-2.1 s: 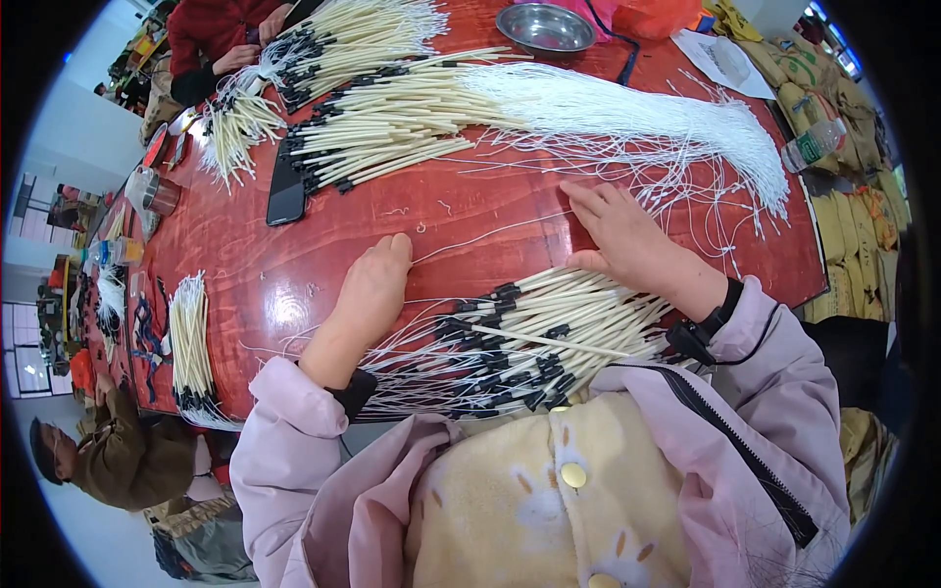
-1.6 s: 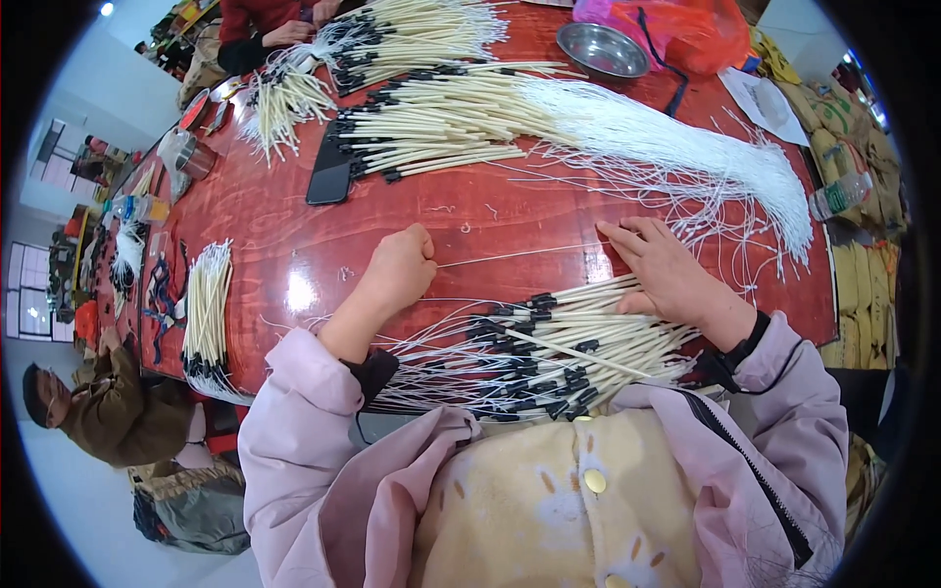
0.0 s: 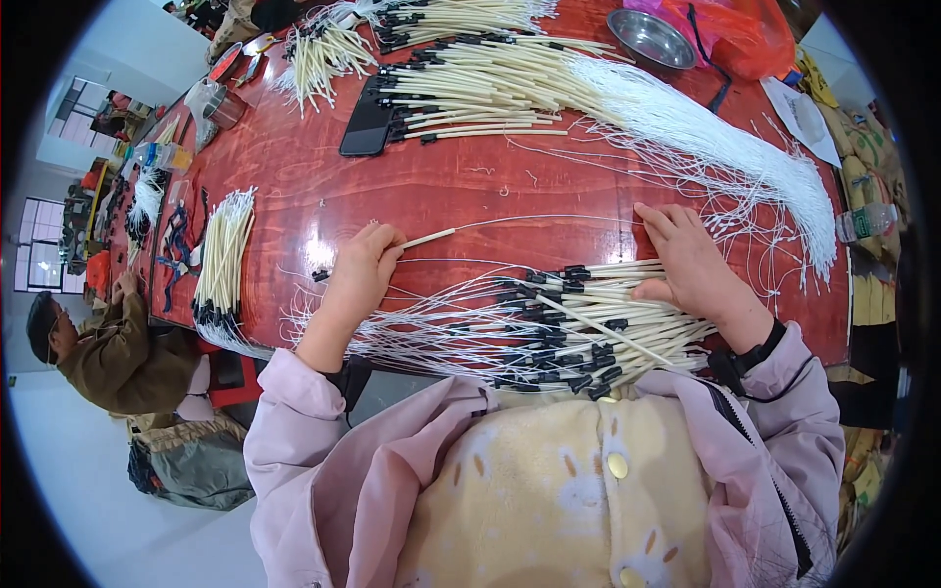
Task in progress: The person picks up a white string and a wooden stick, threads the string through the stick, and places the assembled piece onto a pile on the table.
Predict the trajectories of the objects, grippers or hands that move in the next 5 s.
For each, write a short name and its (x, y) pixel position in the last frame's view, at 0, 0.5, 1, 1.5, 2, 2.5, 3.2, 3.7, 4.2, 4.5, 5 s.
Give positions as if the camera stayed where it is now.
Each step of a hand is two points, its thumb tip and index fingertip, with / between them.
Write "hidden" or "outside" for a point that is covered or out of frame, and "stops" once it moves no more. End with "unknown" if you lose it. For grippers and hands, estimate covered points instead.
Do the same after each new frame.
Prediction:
white string: (544, 216) (544, 217) (575, 213) (512, 221) (439, 233) (459, 257) hidden hidden hidden hidden hidden
wooden stick with black tip: (400, 247) (398, 246) (479, 217) (530, 223) (586, 253) (611, 271) hidden hidden hidden hidden hidden
white string: hidden hidden hidden hidden hidden hidden (596, 204) (569, 208) (561, 206) (559, 220) (567, 220)
left hand: (397, 247)/(398, 242) (396, 246)/(396, 240) (495, 218)/(497, 214) (470, 216)/(449, 194) (291, 231)/(295, 233) (469, 175)/(463, 162) (529, 200)/(529, 185) (478, 194)/(472, 175) (458, 203)/(452, 203) (456, 223)/(445, 218) (525, 135)/(525, 127)
right hand: (634, 301)/(651, 220) (633, 300)/(651, 221) (629, 305)/(642, 217) (610, 244)/(603, 198) (657, 261)/(665, 258) (678, 307)/(680, 272) (644, 255)/(650, 202) (648, 261)/(656, 206) (652, 270)/(663, 213) (656, 277)/(665, 215) (653, 288)/(666, 221)

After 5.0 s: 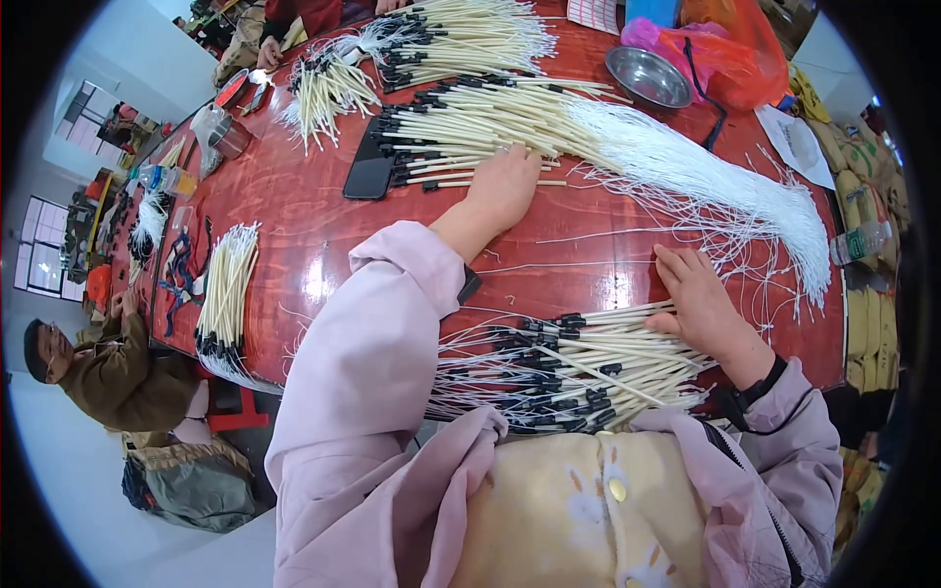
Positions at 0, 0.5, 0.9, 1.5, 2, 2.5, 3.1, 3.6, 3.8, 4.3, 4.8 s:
white string: (566, 265) (562, 259) (560, 259) (573, 261) (623, 262) (542, 279) (448, 300) hidden hidden hidden hidden
wooden stick with black tip: hidden (405, 270) (393, 294) (442, 274) (542, 263) (537, 274) (629, 310) hidden hidden hidden hidden
white string: (617, 232) (617, 232) (617, 232) (617, 232) (617, 232) (617, 232) (617, 232) (623, 245) (588, 265) (553, 268) (542, 269)
left hand: (526, 179)/(526, 170) (418, 263)/(417, 256) (422, 284)/(421, 276) (477, 266)/(478, 261) (508, 270)/(498, 249) (487, 291)/(483, 270) (377, 299)/(368, 276) (513, 259)/(507, 255) (469, 280)/(465, 274) (450, 274)/(451, 269) (483, 193)/(477, 180)
right hand: (649, 328)/(662, 261) (643, 325)/(663, 258) (640, 325)/(663, 259) (638, 327)/(659, 258) (625, 298)/(628, 239) (594, 288)/(594, 280) (670, 392)/(671, 348) (659, 304)/(657, 257) (656, 289)/(655, 241) (627, 318)/(635, 254) (632, 322)/(639, 254)

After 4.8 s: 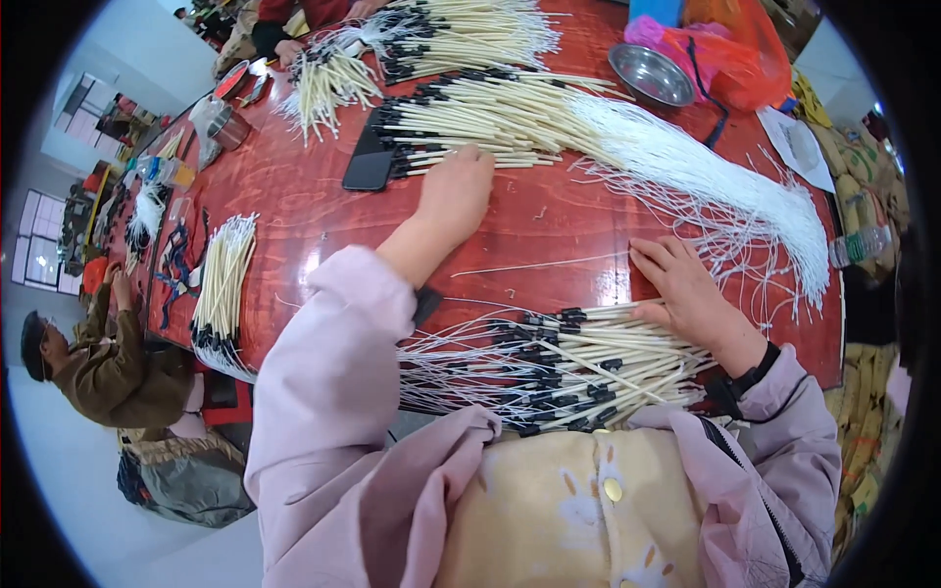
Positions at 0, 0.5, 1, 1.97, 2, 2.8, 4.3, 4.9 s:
white string: (541, 265) (539, 264) (539, 265) (605, 246) (605, 245) (432, 352) hidden hidden
wooden stick with black tip: (468, 163) (443, 207) (384, 295) (520, 250) (520, 251) (608, 322) hidden hidden
white string: hidden hidden hidden hidden hidden hidden (715, 264) (664, 246)
left hand: (482, 187)/(477, 175) (468, 205)/(470, 197) (398, 291)/(402, 282) (528, 268)/(525, 251) (504, 260)/(496, 242) (256, 324)/(254, 324) (605, 336)/(616, 311) (662, 249)/(658, 237)
right hand: (631, 319)/(638, 251) (629, 319)/(639, 252) (625, 317)/(638, 252) (614, 294)/(614, 235) (616, 290)/(615, 233) (689, 332)/(695, 329) (713, 305)/(716, 300) (671, 245)/(682, 240)

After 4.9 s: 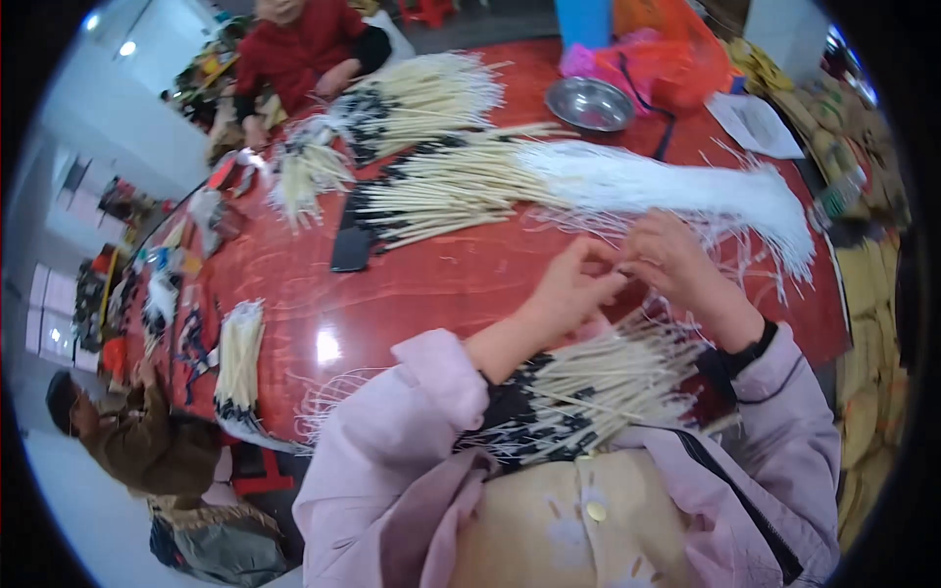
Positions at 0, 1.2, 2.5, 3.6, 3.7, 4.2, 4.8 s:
white string: (617, 270) (538, 281) (523, 294) (522, 290) (524, 289) (423, 309) (408, 337)
wooden stick with black tip: hidden hidden (442, 230) (389, 343) (391, 343) (491, 291) (494, 290)
left hand: (616, 275)/(612, 263) (459, 297)/(460, 299) (467, 229)/(469, 222) (421, 327)/(423, 318) (424, 326)/(425, 317) (552, 290)/(551, 285) (436, 304)/(428, 304)
right hand: (624, 268)/(633, 261) (614, 304)/(609, 254) (609, 337)/(610, 265) (600, 338)/(609, 264) (601, 340)/(609, 264) (580, 349)/(579, 274) (556, 288)/(551, 276)

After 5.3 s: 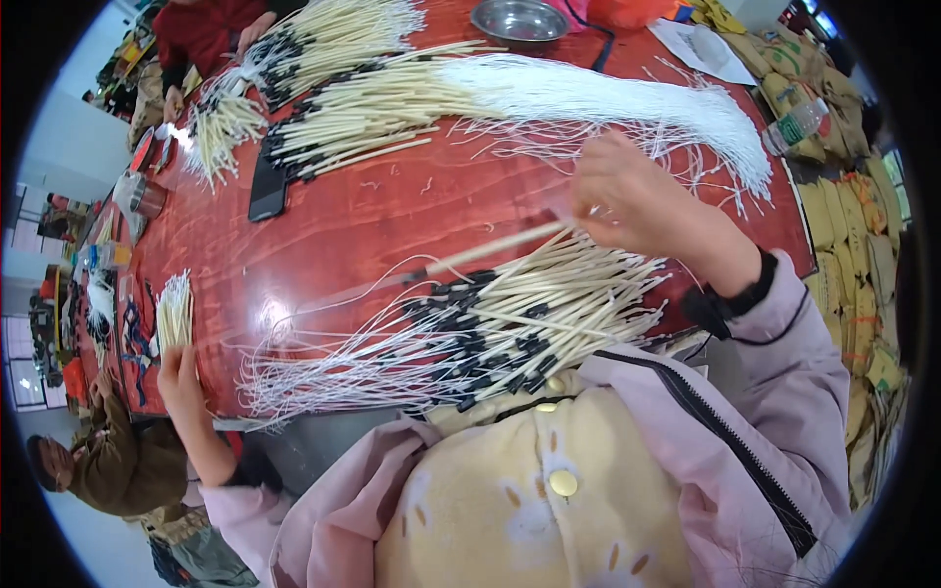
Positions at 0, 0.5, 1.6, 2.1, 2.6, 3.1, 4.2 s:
white string: hidden (593, 195) (523, 190) (480, 204) (457, 224) (450, 230) (445, 227)
left hand: (190, 348)/(192, 354) (423, 227)/(413, 208) (471, 211)/(454, 218) (422, 216)/(408, 228) (371, 249)/(360, 257) (387, 177)/(377, 172) (319, 285)/(318, 278)
right hand: (586, 225)/(591, 217) (632, 237)/(626, 201) (584, 204)/(565, 154) (552, 255)/(545, 191) (562, 267)/(552, 190) (564, 271)/(553, 192) (552, 268)/(550, 191)

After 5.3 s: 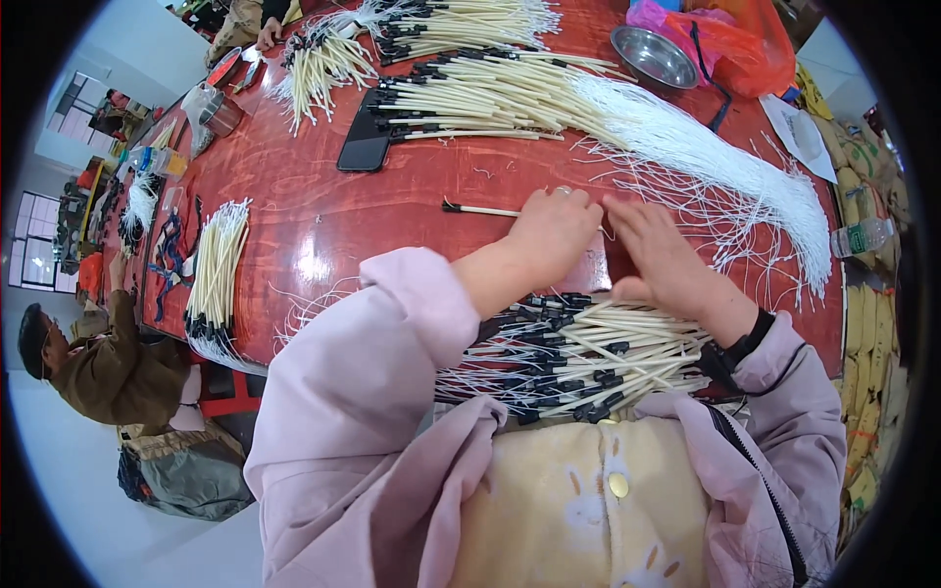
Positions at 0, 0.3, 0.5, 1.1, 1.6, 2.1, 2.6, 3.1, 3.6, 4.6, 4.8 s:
white string: (445, 200) (614, 225) (575, 212) (418, 173) hidden hidden hidden hidden hidden hidden hidden
wooden stick with black tip: (515, 215) (531, 209) (520, 203) (563, 181) hidden hidden hidden hidden hidden hidden hidden
white string: hidden hidden hidden hidden (638, 298) (626, 289) (591, 211) (550, 230) (545, 243) (540, 248) (536, 247)
left hand: (575, 232)/(575, 218) (471, 200)/(462, 176) (457, 195)/(449, 192) (313, 178)/(313, 184) (305, 288)/(294, 266) (595, 253)/(607, 243) (460, 214)/(448, 235) (456, 214)/(453, 234) unknown
right hand: (613, 289)/(621, 213) (612, 245)/(607, 193) (591, 232)/(588, 216) (641, 198)/(650, 199) (686, 347)/(697, 319) (700, 314)/(708, 281) (681, 277)/(680, 235) (629, 290)/(629, 224) (636, 317)/(632, 235) (642, 321)/(645, 246) (643, 322)/(646, 248)

